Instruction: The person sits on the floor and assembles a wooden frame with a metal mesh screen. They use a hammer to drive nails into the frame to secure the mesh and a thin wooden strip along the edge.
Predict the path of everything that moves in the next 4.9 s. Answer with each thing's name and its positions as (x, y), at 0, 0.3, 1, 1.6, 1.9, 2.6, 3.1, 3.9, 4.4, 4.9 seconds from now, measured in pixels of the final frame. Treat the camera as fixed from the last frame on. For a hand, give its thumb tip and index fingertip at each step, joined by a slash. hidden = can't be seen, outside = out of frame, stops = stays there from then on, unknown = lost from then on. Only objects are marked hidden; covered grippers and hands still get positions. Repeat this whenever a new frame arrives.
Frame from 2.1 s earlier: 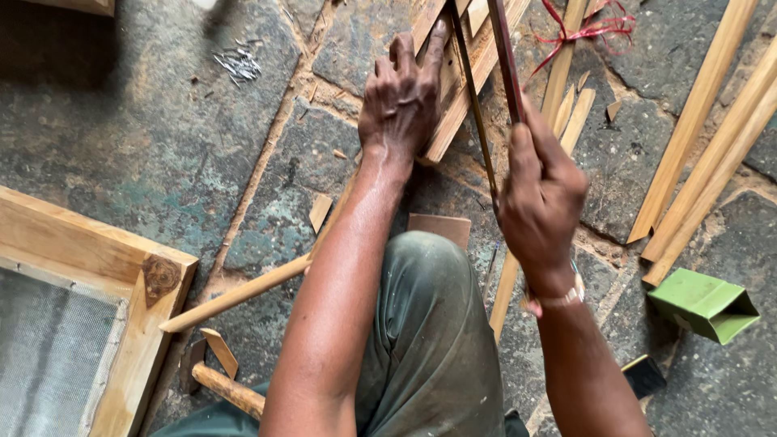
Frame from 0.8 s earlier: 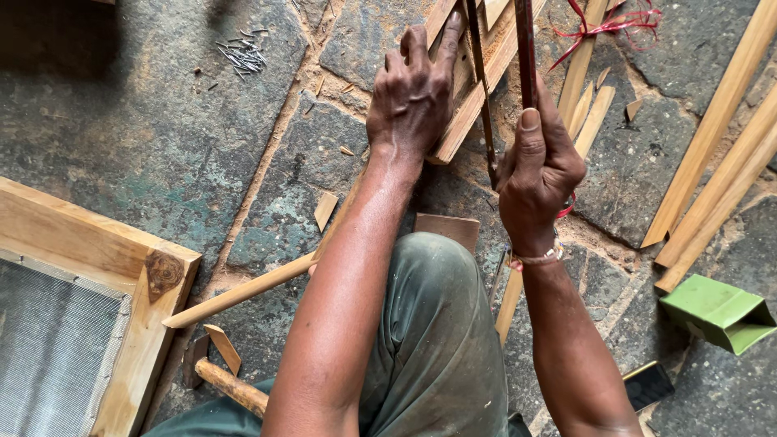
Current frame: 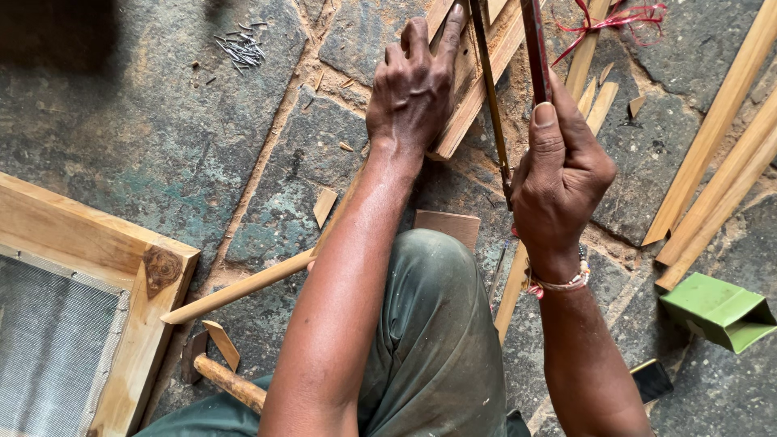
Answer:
hacksaw with dark red frame: (520, 83) (521, 85) (518, 80) (527, 102) (518, 82) (503, 39) (503, 40) (505, 63) (511, 78) (519, 100)
left hand: (427, 57)/(454, 7) (429, 57)/(454, 6) (416, 54)/(449, 3) (420, 53)/(449, 5) (445, 57)/(449, 9) (428, 51)/(448, 8) (430, 50)/(446, 5) (434, 78)/(442, 51) (433, 60)/(438, 15) (427, 51)/(440, 12)
right hand: (544, 112)/(549, 75) (545, 121)/(547, 86) (546, 125)/(547, 90) (555, 147)/(546, 119) (541, 132)/(544, 94) (532, 70)/(530, 37) (533, 66)/(523, 42) (523, 148)/(519, 124) (537, 136)/(541, 97) (543, 148)/(547, 115)

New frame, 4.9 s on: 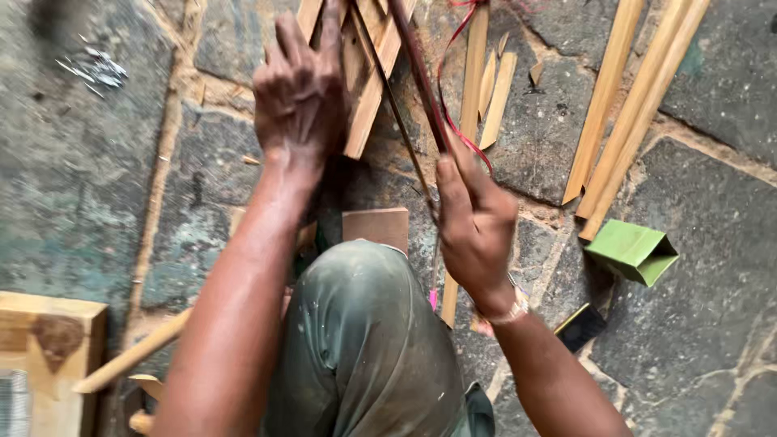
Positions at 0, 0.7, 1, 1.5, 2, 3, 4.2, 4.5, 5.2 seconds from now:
hacksaw with dark red frame: (410, 91) (409, 63) (377, 43) (398, 41) (417, 66) hidden hidden hidden hidden
left hand: (316, 43)/outside (328, 34)/outside (325, 41)/outside (330, 43)/outside (336, 33)/outside (255, 381)/(226, 350) (66, 421)/(30, 417) (61, 434)/(16, 435) outside
right hand: (443, 139)/(443, 102) (437, 104)/(425, 135) (412, 31)/(395, 2) (430, 90)/(429, 57) (451, 139)/(446, 112) (270, 342)/(260, 313) (86, 327)/(58, 317) (81, 336)/(64, 336) (109, 336)/(75, 336)

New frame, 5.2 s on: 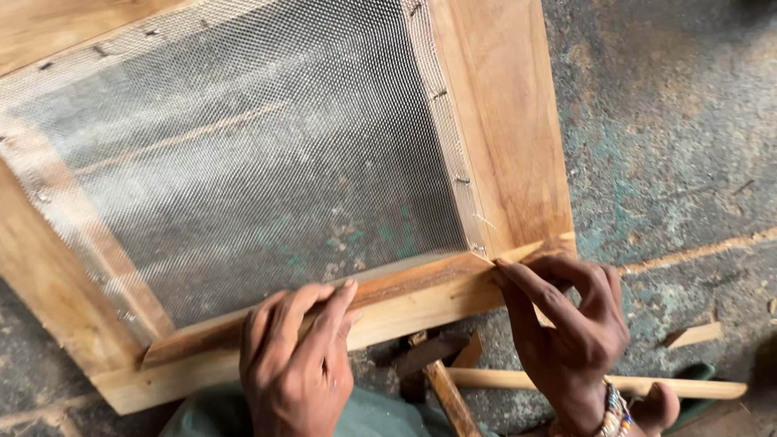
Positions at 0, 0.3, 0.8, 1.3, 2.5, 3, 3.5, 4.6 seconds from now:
thin brown wooden strip: (322, 306) (323, 306) (321, 308) (319, 305) (321, 304) (280, 323) (350, 297) (318, 299)
left hand: (350, 311)/(345, 282) (347, 313)/(347, 292) (354, 325)/(351, 301) (349, 312)/(349, 291) (174, 364)/(161, 353) (173, 356)/(167, 348) (166, 358)/(165, 350) (166, 358)/(156, 352)
right hand: (501, 275)/(511, 259) (503, 282)/(513, 264) (490, 291)/(495, 269) (494, 290)/(486, 276) unknown

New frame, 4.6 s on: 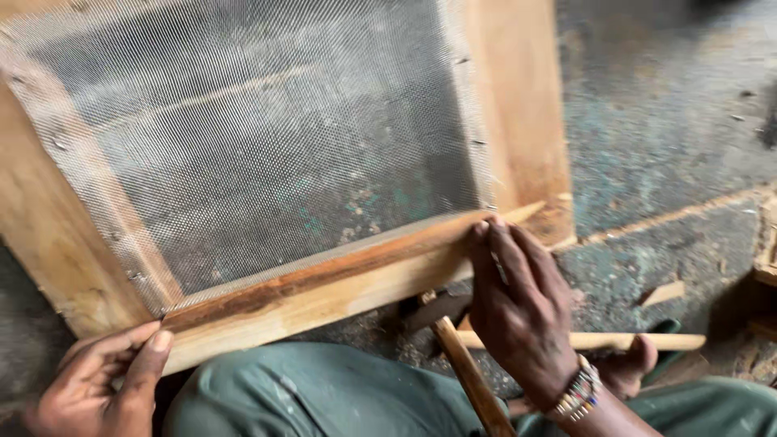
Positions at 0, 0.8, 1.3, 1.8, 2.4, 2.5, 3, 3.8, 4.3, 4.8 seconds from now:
hammer with wooden handle: (471, 376) (471, 376) (471, 376) (471, 376) (471, 376) (471, 376) (471, 376) (470, 375) (539, 309) (519, 287)
small metal nail: hidden hidden hidden hidden hidden hidden (470, 189) (472, 209) stops
left hand: (160, 341)/(149, 335) (468, 181)/(472, 166) (439, 189)/(445, 181) (446, 196)/(452, 188) (443, 192)/(451, 184) (451, 192)/(458, 185) (465, 198)/(478, 174) (459, 208)/(460, 209) (444, 210)/(445, 208) (456, 209)/(448, 211)
right hand: (491, 266)/(480, 225) (473, 261)/(468, 225) (458, 263)/(463, 234) (743, 115)/(716, 141) (726, 119)/(728, 128) (678, 133)/(671, 132) (487, 189)/(484, 199) (468, 421)/(476, 401) (550, 402)/(586, 349) (534, 370)/(568, 328)

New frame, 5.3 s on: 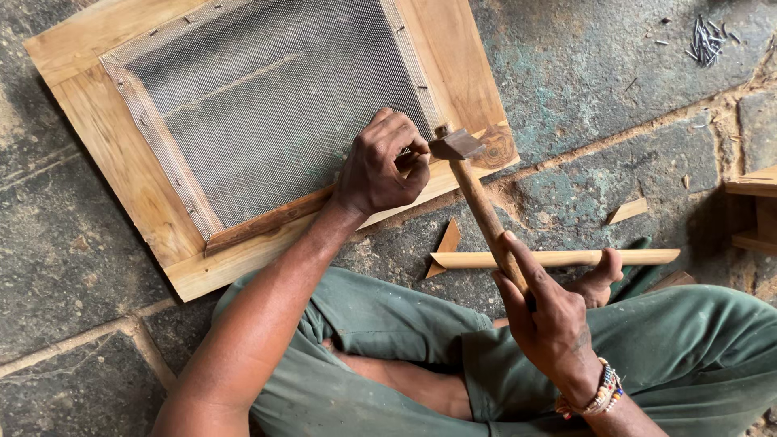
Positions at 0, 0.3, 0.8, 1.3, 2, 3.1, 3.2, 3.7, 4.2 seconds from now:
hammer with wooden handle: (488, 221) (486, 220) (480, 220) (494, 218) (495, 217) (494, 227) (485, 217) (496, 222) (510, 224)
left hand: (417, 153)/(415, 153) (419, 153)/(415, 156) (421, 156)/(415, 159) (419, 153)/(414, 162) (420, 153)/(418, 157) (391, 135)/(406, 86) (392, 132)/(409, 87) (391, 131)/(406, 86) (390, 129)/(403, 82)

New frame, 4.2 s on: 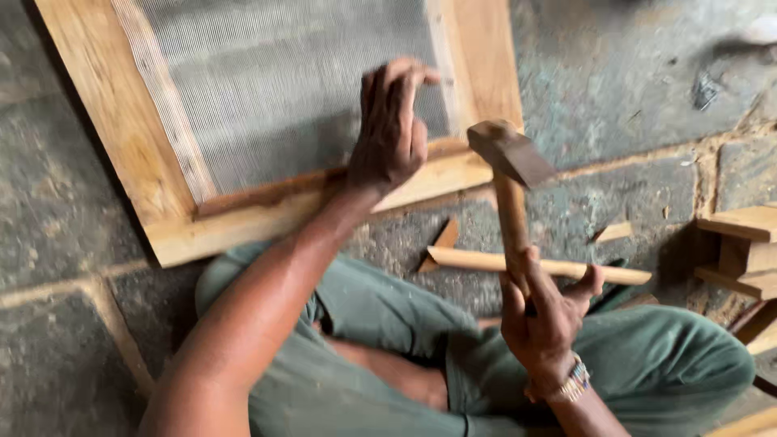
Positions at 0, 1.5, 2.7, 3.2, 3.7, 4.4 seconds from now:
thin brown wooden strip: (330, 177) (429, 127) stops
hammer with wooden handle: (515, 228) (534, 238) (496, 239) (494, 249) (493, 243) (505, 241)
wooden frame with mesh screen: (279, 79) (275, 64) (409, 36) stops
left hand: (406, 118)/(430, 73) (84, 31)/(18, 43) (649, 90)/(644, 88) (626, 67)/(616, 73) (624, 79)/(629, 98) (566, 101)/(570, 90)
right hand: (504, 272)/(519, 244) (511, 260)/(527, 227) (475, 262)/(502, 230) (476, 267)/(502, 228) (474, 265)/(498, 229) (482, 264)/(507, 231)

